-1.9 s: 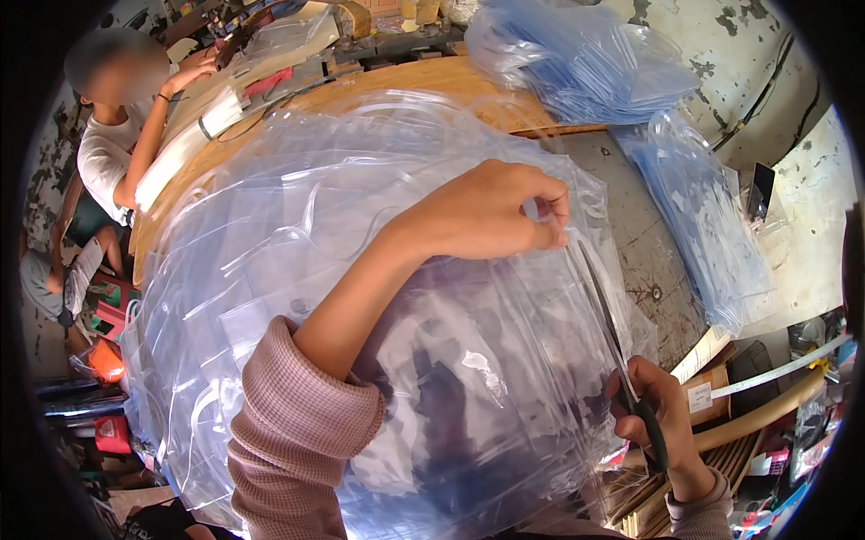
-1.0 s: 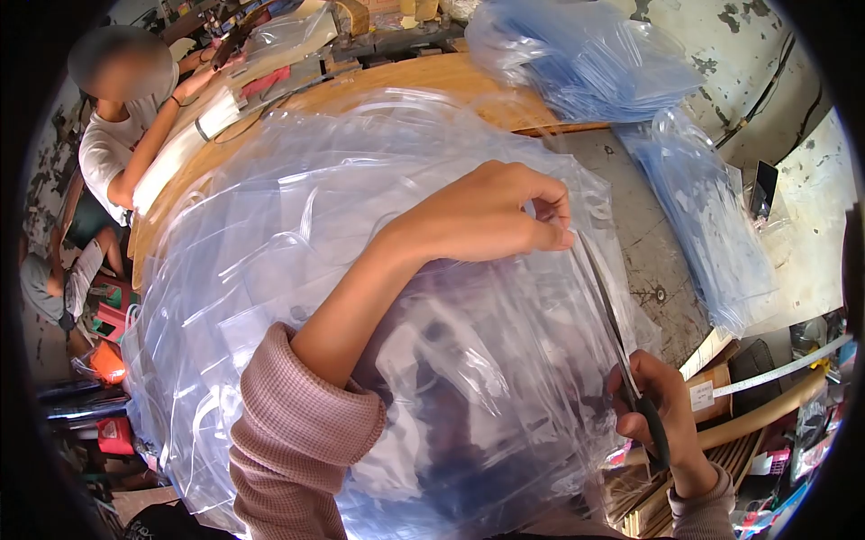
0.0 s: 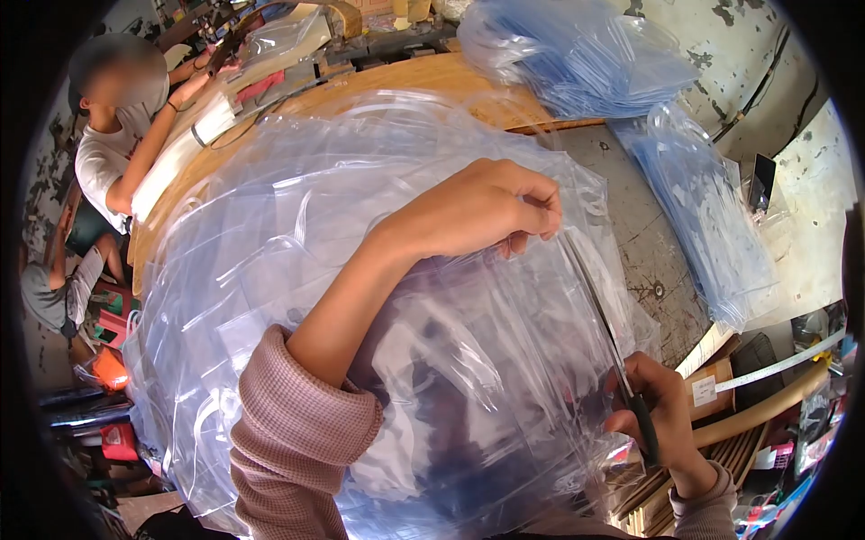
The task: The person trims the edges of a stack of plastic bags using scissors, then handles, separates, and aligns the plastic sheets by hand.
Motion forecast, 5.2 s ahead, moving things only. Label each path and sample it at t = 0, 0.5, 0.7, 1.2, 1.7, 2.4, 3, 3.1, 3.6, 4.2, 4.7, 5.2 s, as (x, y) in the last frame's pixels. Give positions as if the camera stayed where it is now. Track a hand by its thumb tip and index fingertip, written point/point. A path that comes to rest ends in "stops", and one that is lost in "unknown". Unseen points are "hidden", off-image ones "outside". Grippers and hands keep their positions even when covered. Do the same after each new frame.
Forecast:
black-handled scissors: (620, 369) (634, 377) (631, 372) (623, 358) (727, 274) (641, 238) (636, 244) stops
left hand: (556, 225)/(537, 237) (555, 216)/(533, 235) (556, 216)/(534, 235) (547, 204)/(542, 181) (544, 203)/(539, 174) (552, 239)/(545, 230) (549, 246)/(538, 232) stops
right hand: (590, 435)/(613, 389) (632, 439)/(627, 396) (618, 438)/(623, 391) (599, 417)/(614, 380) (705, 281)/(709, 278) (644, 280)/(660, 244) (651, 271)/(654, 250) stops

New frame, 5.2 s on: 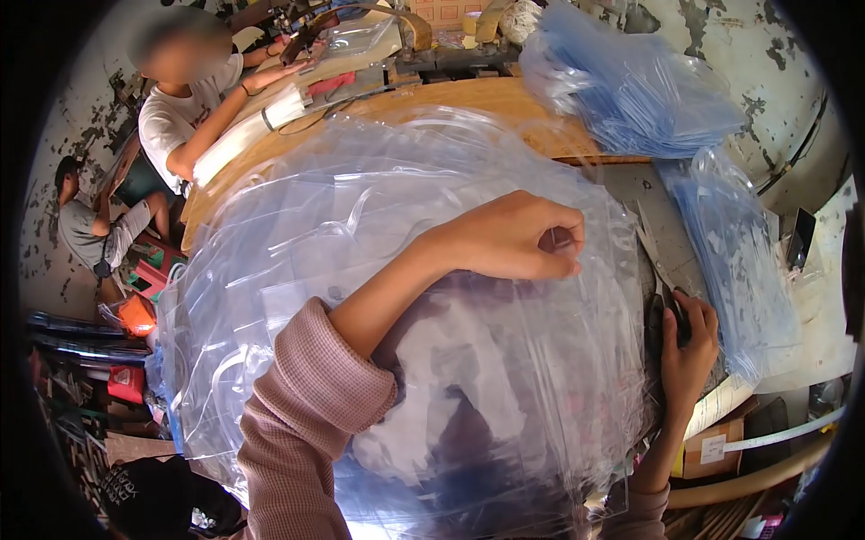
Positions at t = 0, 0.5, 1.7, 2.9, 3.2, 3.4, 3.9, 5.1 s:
clear plastic bag: (484, 375) (484, 372) (498, 369) (735, 252) (737, 272) (739, 262) stops
clear plastic bag: hidden hidden hidden hidden (485, 377) (485, 377) (480, 354) (475, 374)
left hand: (567, 271)/(560, 256) (570, 274)/(561, 256) (637, 307)/(651, 228) (488, 361)/(501, 264) (472, 394)/(463, 296) (456, 268)/(429, 194) (487, 272)/(508, 234) (441, 295)/(457, 282)
right hand: (673, 314)/(683, 293) (543, 427)/(524, 357) (616, 488)/(606, 439) (827, 300)/(824, 283) (803, 301)/(811, 282) (717, 331)/(727, 288) (587, 278)/(595, 220) (606, 268)/(593, 254)

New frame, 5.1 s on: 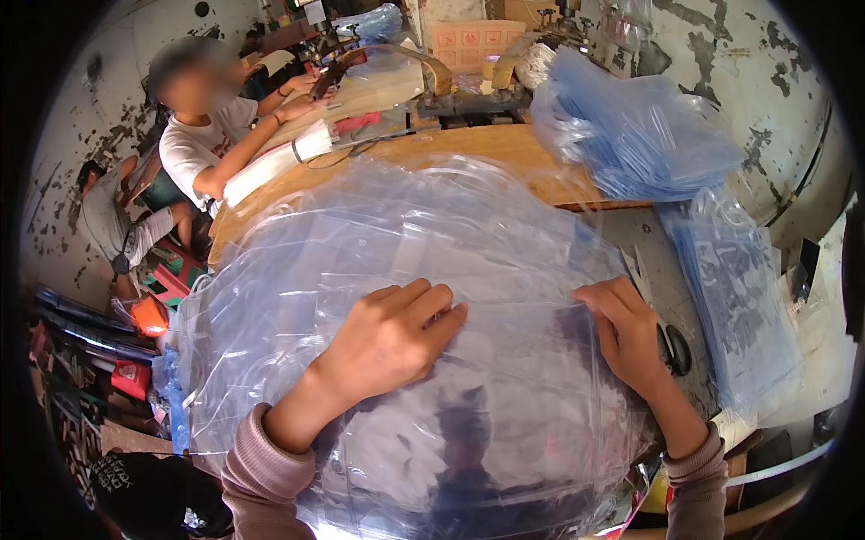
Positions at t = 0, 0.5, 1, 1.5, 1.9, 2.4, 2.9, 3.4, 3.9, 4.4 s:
left hand: (444, 327)/(457, 316) (365, 310)/(392, 270) (375, 356)/(401, 295) (447, 364)/(492, 313) stops
right hand: (595, 308)/(582, 296) (597, 308)/(581, 298) (647, 482)/(618, 492) (582, 448)/(541, 403) (574, 452)/(544, 446) (566, 448)/(573, 449) (564, 449)/(559, 445) (568, 372)/(529, 335) (596, 338)/(586, 324) (588, 318)/(586, 311)

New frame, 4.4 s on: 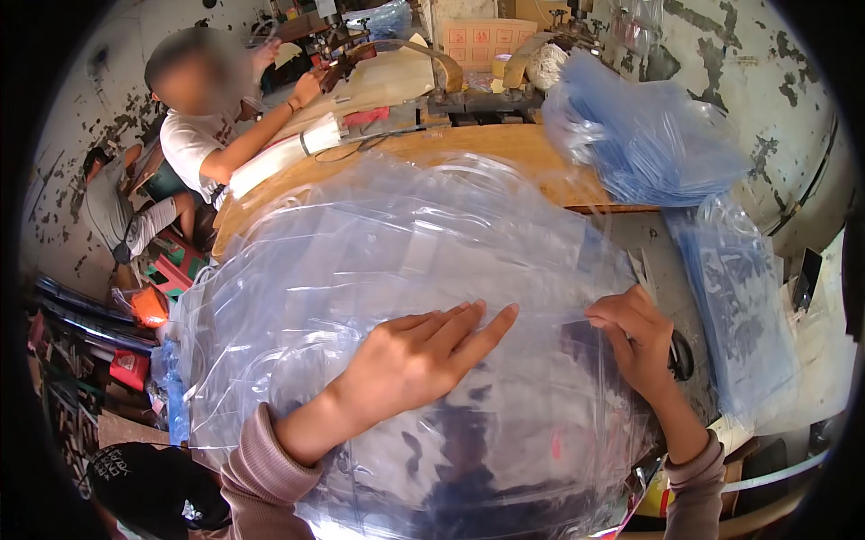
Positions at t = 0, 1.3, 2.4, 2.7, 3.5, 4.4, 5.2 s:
left hand: (455, 341)/(501, 310) (436, 313)/(427, 294) (444, 328)/(434, 299) (440, 325)/(434, 298) (441, 340)/(438, 301) (402, 363)/(427, 308) (385, 370)/(396, 352)

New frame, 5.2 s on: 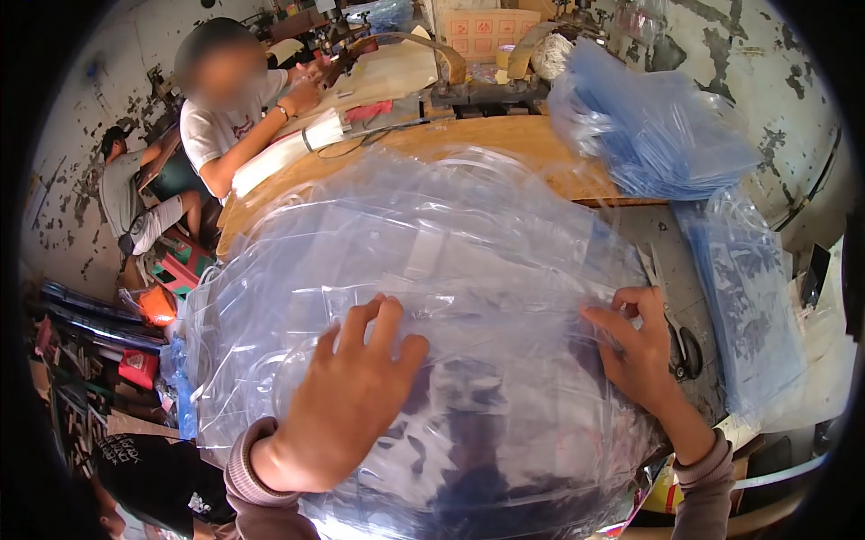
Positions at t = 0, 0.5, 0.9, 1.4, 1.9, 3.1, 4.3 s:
clear plastic bag: (480, 405) (477, 391) (524, 276) (738, 295) (748, 307) stops
clear plastic bag: hidden hidden hidden (509, 388) (509, 388) (515, 400) (549, 339)
left hand: (389, 371)/(400, 352) (460, 459)/(499, 404) (464, 508)/(526, 445) (469, 504)/(523, 446) (470, 515)/(523, 466) (455, 523)/(477, 495) (534, 423)/(529, 442)
right hand: (611, 337)/(591, 312) (614, 316)/(604, 301) (699, 265)/(684, 258) (835, 368)/(840, 348) (710, 396)/(723, 369) (640, 388)/(658, 365) (629, 443)/(602, 448)

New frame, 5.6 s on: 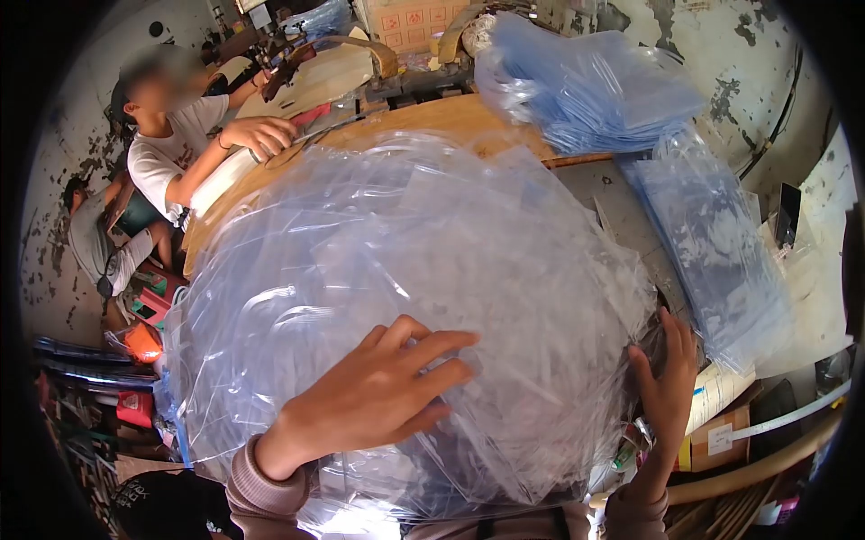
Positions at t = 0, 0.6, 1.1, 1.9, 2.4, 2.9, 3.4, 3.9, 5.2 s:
clear plastic bag: (500, 344) (666, 317) (710, 255) stops
left hand: (449, 413)/(460, 370) (484, 406)/(495, 345) (477, 406)/(486, 333) (370, 293)/(381, 283) (380, 318)/(382, 307) (374, 320)/(374, 310) (377, 320)/(376, 315) (376, 324)/(378, 315) (318, 259)/(329, 256)
right hand: (638, 351)/(667, 313) (786, 330)/(798, 305) (795, 306)/(795, 292) (542, 296)/(541, 255) (546, 291)/(551, 274) (555, 306)/(552, 306) (554, 307)/(556, 295) (554, 319)/(553, 311) (590, 308)/(607, 311)

